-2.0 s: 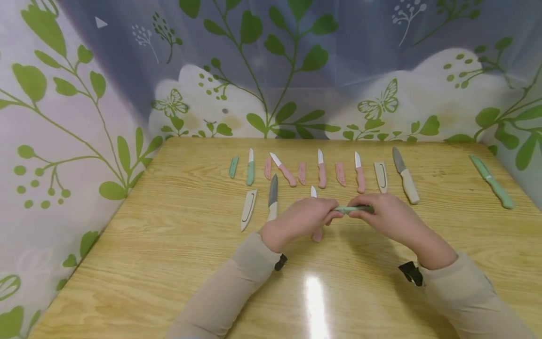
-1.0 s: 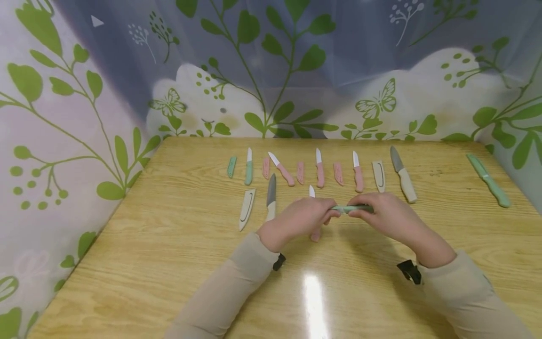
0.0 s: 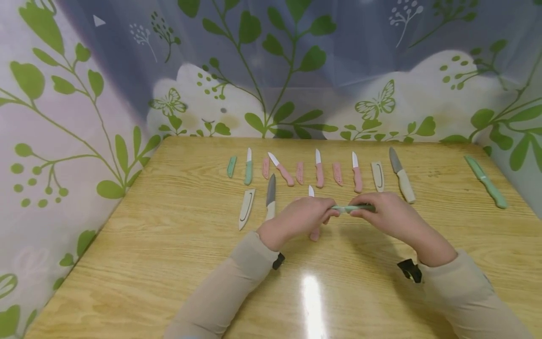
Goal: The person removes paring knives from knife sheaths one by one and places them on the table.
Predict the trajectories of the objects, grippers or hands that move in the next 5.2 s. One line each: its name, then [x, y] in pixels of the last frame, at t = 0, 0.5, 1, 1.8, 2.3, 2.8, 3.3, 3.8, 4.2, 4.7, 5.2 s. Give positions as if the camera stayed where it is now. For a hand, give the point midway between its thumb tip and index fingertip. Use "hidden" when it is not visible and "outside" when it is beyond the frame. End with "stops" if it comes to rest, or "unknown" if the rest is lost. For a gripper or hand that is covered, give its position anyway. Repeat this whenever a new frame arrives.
green-handled paring knife: [351, 208] [351, 207] [352, 207] [354, 207] [354, 207] [356, 207] [358, 207] [359, 206] [361, 206] [378, 194] [378, 199]
short green knife sheath: [335, 208] [335, 208] [334, 207] [333, 207] [333, 207] [332, 206] [331, 206] [330, 205] [329, 205] [324, 203] [331, 205]
left hand: [332, 215] [331, 214] [331, 214] [330, 214] [329, 214] [329, 214] [329, 213] [328, 214] [326, 213] [322, 207] [328, 208]
right hand: [345, 210] [347, 210] [347, 210] [349, 209] [351, 209] [352, 209] [353, 208] [355, 207] [357, 206] [370, 194] [371, 199]

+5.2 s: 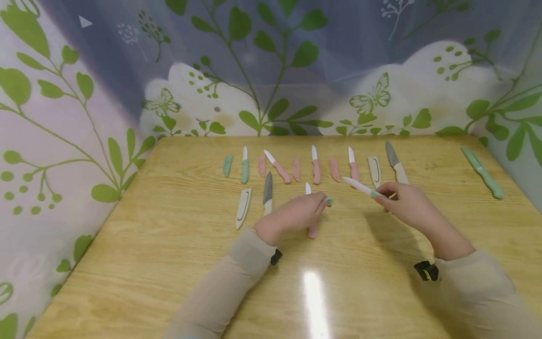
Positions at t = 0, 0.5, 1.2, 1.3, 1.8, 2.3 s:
green-handled paring knife: [374, 194] [356, 212] stops
left hand: [325, 204] [328, 192] [326, 195] [325, 196] [322, 198] [321, 203]
right hand: [368, 194] [348, 207] [348, 208] [348, 209] [349, 208] [350, 203]

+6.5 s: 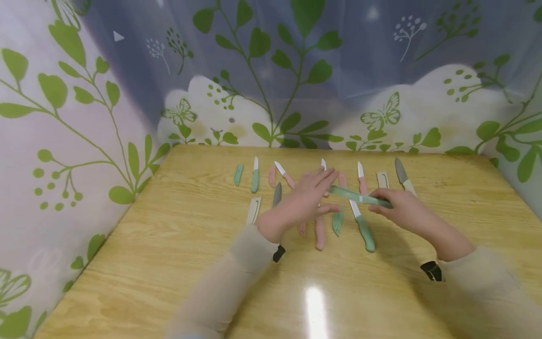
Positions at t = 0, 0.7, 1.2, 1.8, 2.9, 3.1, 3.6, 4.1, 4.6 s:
larger green-handled paring knife: [368, 200] [365, 223] [358, 224] [359, 225] [359, 223] [359, 223] [360, 222] [361, 222] [364, 221]
long green knife sheath: [345, 193] [344, 223] [342, 223] [343, 222] [342, 222] [341, 222] [339, 220] stops
left hand: [336, 190] [342, 229] [340, 226] [341, 226] [340, 225] stops
right hand: [364, 203] [354, 224] [355, 225] [355, 225] [356, 223] [357, 223] [358, 223] [360, 223] [362, 222]

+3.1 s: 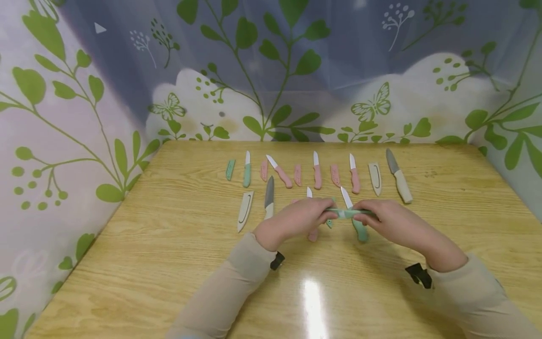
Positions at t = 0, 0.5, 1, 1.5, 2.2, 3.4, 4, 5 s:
larger green-handled paring knife: [351, 214] [351, 213] [353, 212] [356, 212] [359, 212] [363, 211] [367, 210] [428, 188]
long green knife sheath: [333, 213] [331, 211] [330, 210] [330, 209] [329, 208] [329, 207] [327, 205] [353, 196]
left hand: [332, 216] [331, 215] [329, 214] [329, 213] [328, 213] [328, 212] [326, 210] [350, 197]
right hand: [348, 214] [350, 213] [352, 213] [354, 213] [357, 212] [362, 213] [366, 211] [416, 186]

